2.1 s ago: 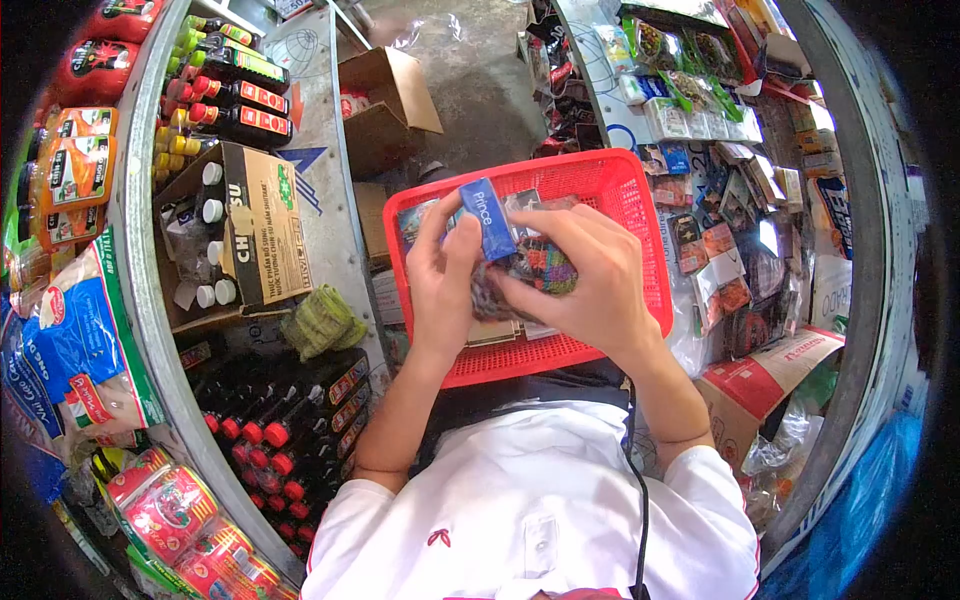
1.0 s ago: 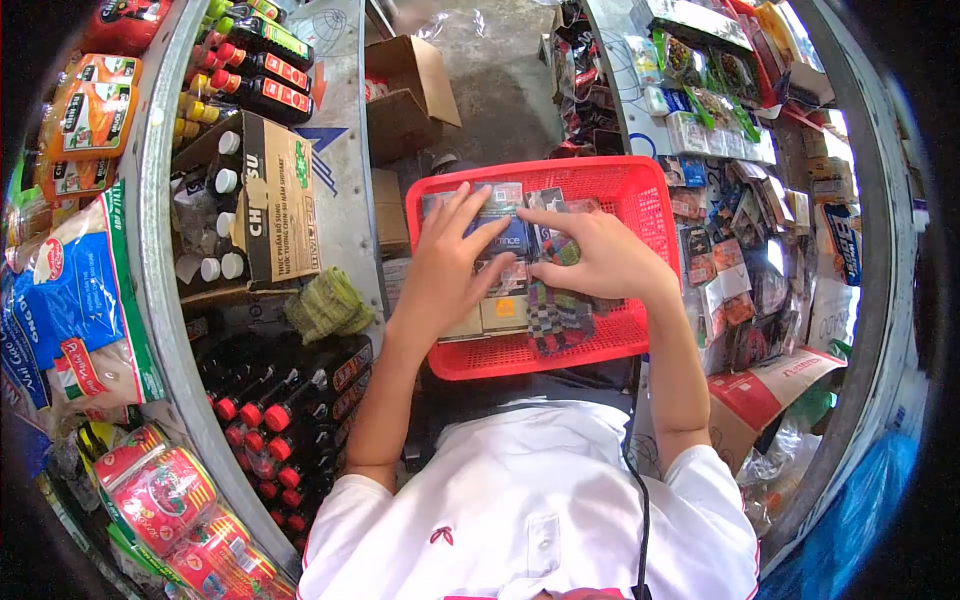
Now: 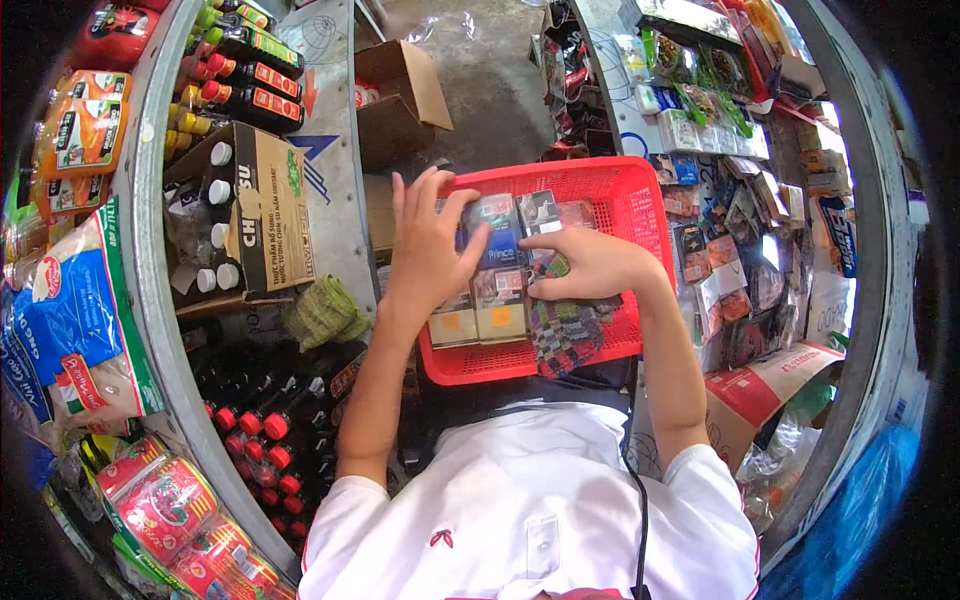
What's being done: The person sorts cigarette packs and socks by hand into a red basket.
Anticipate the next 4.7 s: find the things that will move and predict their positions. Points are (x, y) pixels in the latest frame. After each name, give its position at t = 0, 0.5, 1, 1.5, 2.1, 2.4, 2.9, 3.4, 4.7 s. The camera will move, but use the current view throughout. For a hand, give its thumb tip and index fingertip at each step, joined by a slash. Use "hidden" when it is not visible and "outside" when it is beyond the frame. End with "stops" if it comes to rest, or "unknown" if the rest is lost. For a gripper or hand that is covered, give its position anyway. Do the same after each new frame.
multicolored checkered knit sock: (567, 319) (570, 321) (559, 319) (566, 290) (524, 300) (523, 303) (530, 277) (503, 287) (565, 296)
blue Saigon cigarette pack with star: (682, 169) (682, 169) (682, 169) (682, 169) (685, 173) (677, 177) (588, 268) (548, 302) hidden
left hand: (484, 229)/(473, 189) (480, 221)/(476, 191) (484, 224)/(477, 190) (564, 328)/(534, 227) (490, 324)/(474, 272) (487, 320)/(467, 272) (522, 285)/(497, 242) (527, 322)/(497, 247) (514, 319)/(527, 272)
right hand: (537, 293)/(529, 244) (540, 290)/(530, 230) (532, 289)/(525, 219) (588, 255)/(574, 196) (666, 174)/(717, 161) (659, 189)/(703, 159) (579, 332)/(608, 221) (594, 328)/(555, 276) (538, 324)/(549, 252)

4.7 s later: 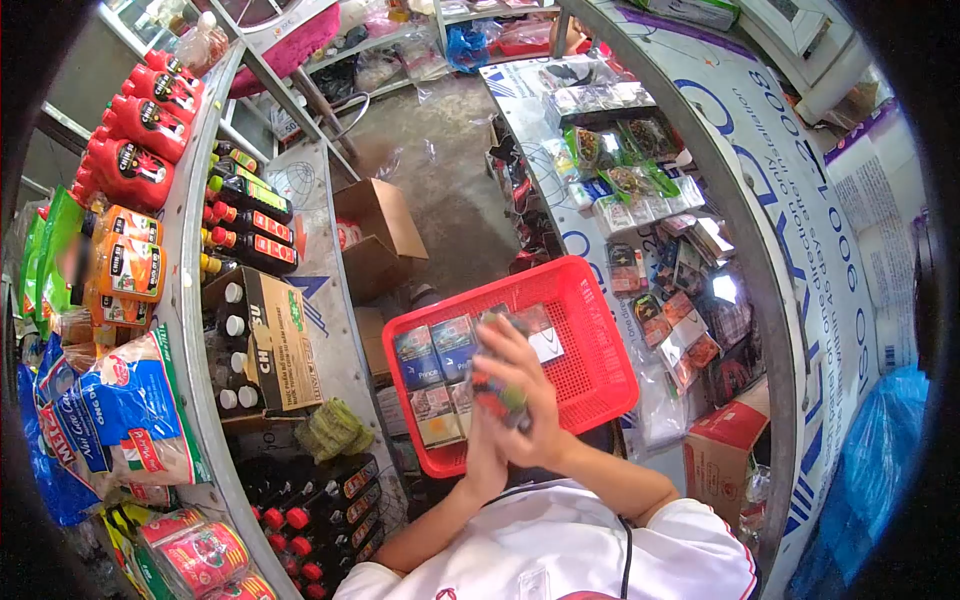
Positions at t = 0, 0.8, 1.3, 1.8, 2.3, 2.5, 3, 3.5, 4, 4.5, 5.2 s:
multicolored checkered knit sock: (501, 385) (543, 360) (498, 410) (492, 411) (503, 389) (491, 446) (520, 387) (520, 384) (493, 396) (476, 442) (528, 422)
blue Saigon cigarette pack with star: hidden (504, 394) (466, 387) (476, 401) (485, 414) (456, 409) (496, 412) (479, 403) (443, 394) (440, 401) (500, 450)
left hand: (480, 411)/(488, 374) (472, 394)/(492, 374) (468, 392)/(457, 345) (448, 437)/(440, 362) (516, 429)/(451, 373) (431, 416)/(418, 351) (498, 421)/(478, 371) (464, 405)/(437, 364) (440, 402)/(445, 378) (431, 397)/(424, 374) (503, 473)/(509, 419)
right hand: (487, 409)/(480, 357) (518, 393)/(514, 351) (480, 429)/(470, 367) (477, 431)/(458, 381) (491, 410)/(474, 364) (475, 465)/(473, 410) (498, 401)/(506, 362) (492, 398)/(500, 358) (479, 405)/(476, 359) (467, 448)/(458, 405) (501, 465)/(498, 422)

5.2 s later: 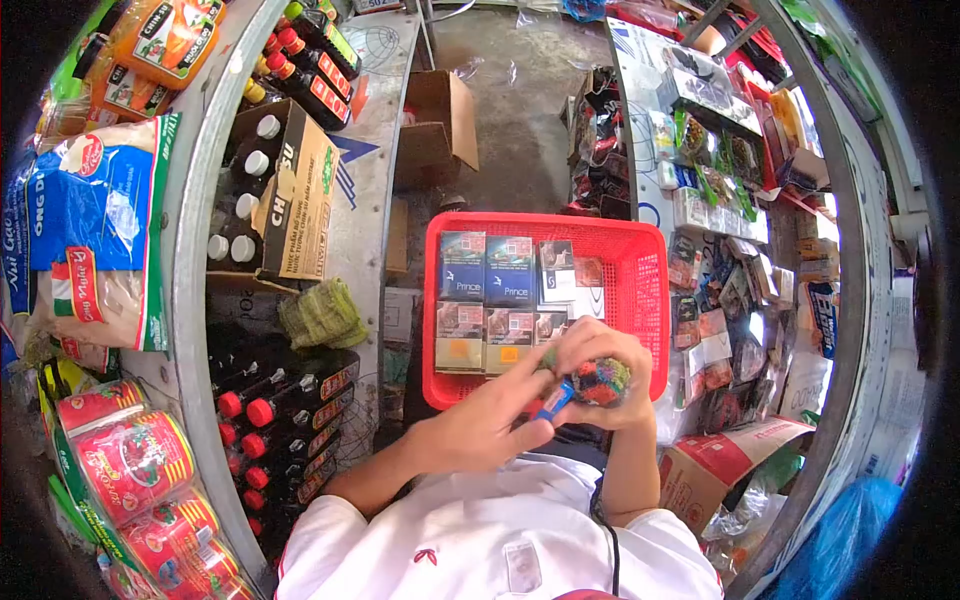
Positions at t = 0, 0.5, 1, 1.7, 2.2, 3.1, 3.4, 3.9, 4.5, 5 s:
multicolored checkered knit sock: (598, 379) (535, 385) (527, 382) (578, 366) (541, 347) (435, 293) stops
blue Saigon cigarette pack with star: (555, 402) (523, 305) (504, 310) (542, 343) (601, 357) (596, 353) (592, 353) (590, 349) (625, 303) (620, 290)
left hand: (554, 431)/(565, 368) (509, 311)/(505, 303) (487, 313)/(495, 296) (526, 334)/(544, 336) (539, 393)/(539, 377) (373, 321)/(420, 333) (376, 317)/(423, 329) (381, 316)/(424, 328) (391, 310)/(432, 328) (390, 318)/(428, 335)
right hand: (547, 419)/(567, 368) (510, 380)/(545, 330) (508, 380)/(539, 319) (531, 393)/(579, 306) (590, 404)/(620, 310) (598, 390)/(587, 344) (598, 388)/(592, 343) (594, 375)/(602, 340) (630, 315)/(629, 290) (638, 294)/(630, 268)

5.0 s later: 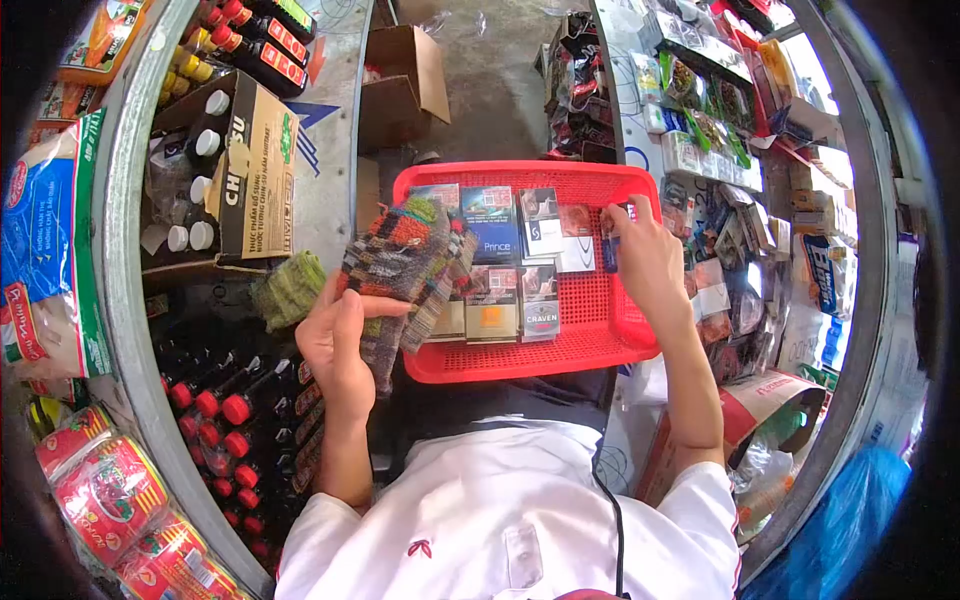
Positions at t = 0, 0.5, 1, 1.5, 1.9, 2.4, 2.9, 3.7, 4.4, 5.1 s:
multicolored checkered knit sock: (403, 265) (409, 269) (418, 265) (417, 269) (431, 274) (451, 276) (562, 344) (512, 335) (418, 313) (409, 315)
blue Saigon cigarette pack with star: (612, 240) hidden hidden hidden (624, 222) (633, 236) (633, 236) (633, 236) (617, 237) (615, 235)
left hand: (352, 293)/(399, 307) (355, 293)/(402, 306) (355, 299)/(402, 314) (355, 298)/(401, 313) (374, 314)/(406, 325) (393, 330)/(414, 339) (556, 382)/(543, 349) (498, 366)/(479, 294) (365, 346)/(354, 294) (371, 351)/(335, 294)
right hand: (632, 244)/(622, 216) (618, 248)/(617, 243) (616, 247)/(616, 244) (613, 248)/(614, 246) (622, 244)/(617, 236) (660, 263)/(669, 229) (530, 402)/(568, 276) (559, 389)/(583, 281) (610, 272)/(633, 238) (606, 255)/(640, 219)

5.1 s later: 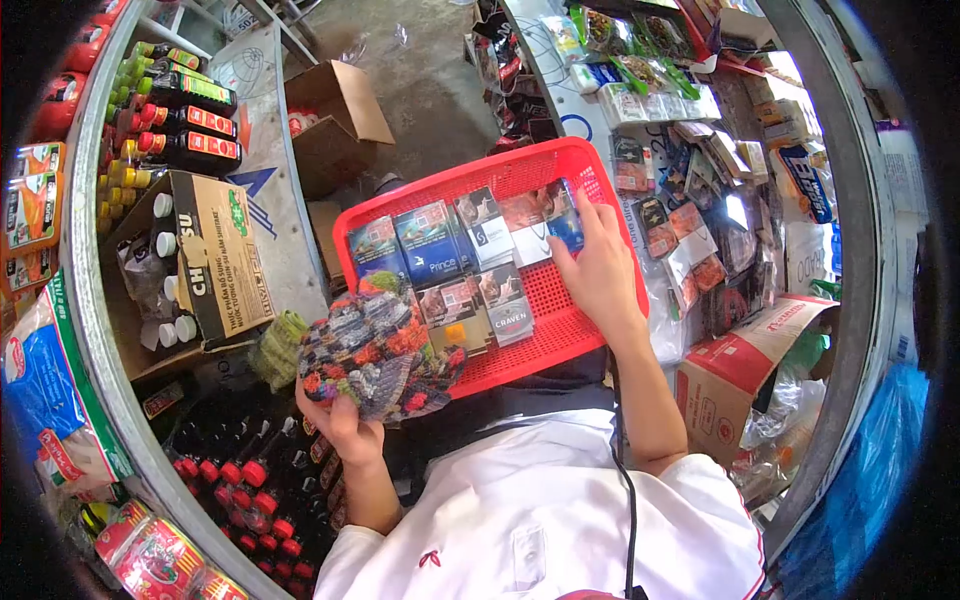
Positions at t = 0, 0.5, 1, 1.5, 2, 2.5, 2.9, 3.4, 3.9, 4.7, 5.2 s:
multicolored checkered knit sock: (377, 354) (340, 347) (330, 340) (329, 340) (345, 355) (363, 346) (346, 350) (344, 350) (361, 350) (527, 356) (584, 355)
blue Saigon cigarette pack with star: (562, 216) (554, 211) (417, 266) (388, 265) stops
white and green Craven cigarette pack: (702, 259) (702, 259) (702, 259) (702, 259) (702, 259) (702, 259) (702, 259) (702, 259) (688, 270) (500, 366) (556, 332)
left hand: (349, 396)/(307, 352) (310, 393)/(273, 355) (304, 382)/(268, 353) (307, 380)/(268, 350) (291, 395)/(276, 358) (366, 377)/(311, 376) (317, 383)/(286, 350) (320, 382)/(287, 358) (339, 385)/(298, 359) (447, 361)/(420, 315) (509, 378)/(493, 284)
right hand: (558, 239)/(585, 191) (563, 224)/(576, 225) (442, 275)/(450, 274) (408, 264)/(427, 263) (618, 239)/(612, 237) (663, 238)/(678, 223) (657, 239)/(677, 219) (726, 253)/(727, 246) (675, 292)/(701, 268) (532, 410)/(538, 277) (538, 370)/(597, 298)

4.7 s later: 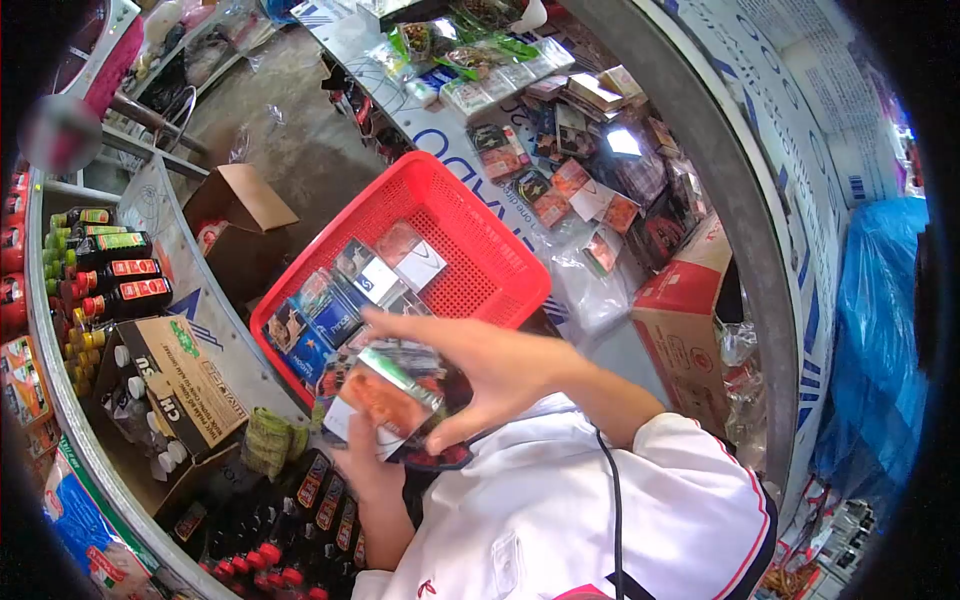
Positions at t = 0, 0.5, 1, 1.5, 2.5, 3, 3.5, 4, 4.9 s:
multicolored checkered knit sock: (418, 381) (430, 371) (369, 368) (342, 355) (389, 317) (383, 302) (369, 332) (333, 373) (329, 434)
white and green Craven cigarette pack: (381, 402) (367, 366) hidden hidden hidden (388, 416) (358, 437) (320, 473) hidden
left hand: (359, 409)/(334, 376) (373, 413)/(341, 337) (367, 426)/(391, 354) (357, 419)/(392, 331) (401, 381)/(378, 347) (392, 373)/(425, 339) (367, 406)/(368, 347) (344, 426)/(305, 354) (339, 387)/(365, 334)
right hand: (425, 430)/(373, 317) (403, 397)/(411, 318) (369, 404)/(330, 345) (367, 391)/(331, 328) (397, 331)/(381, 292) (431, 335)/(403, 268) (384, 364)/(379, 311) (370, 422)/(342, 356) (351, 459)/(311, 433)

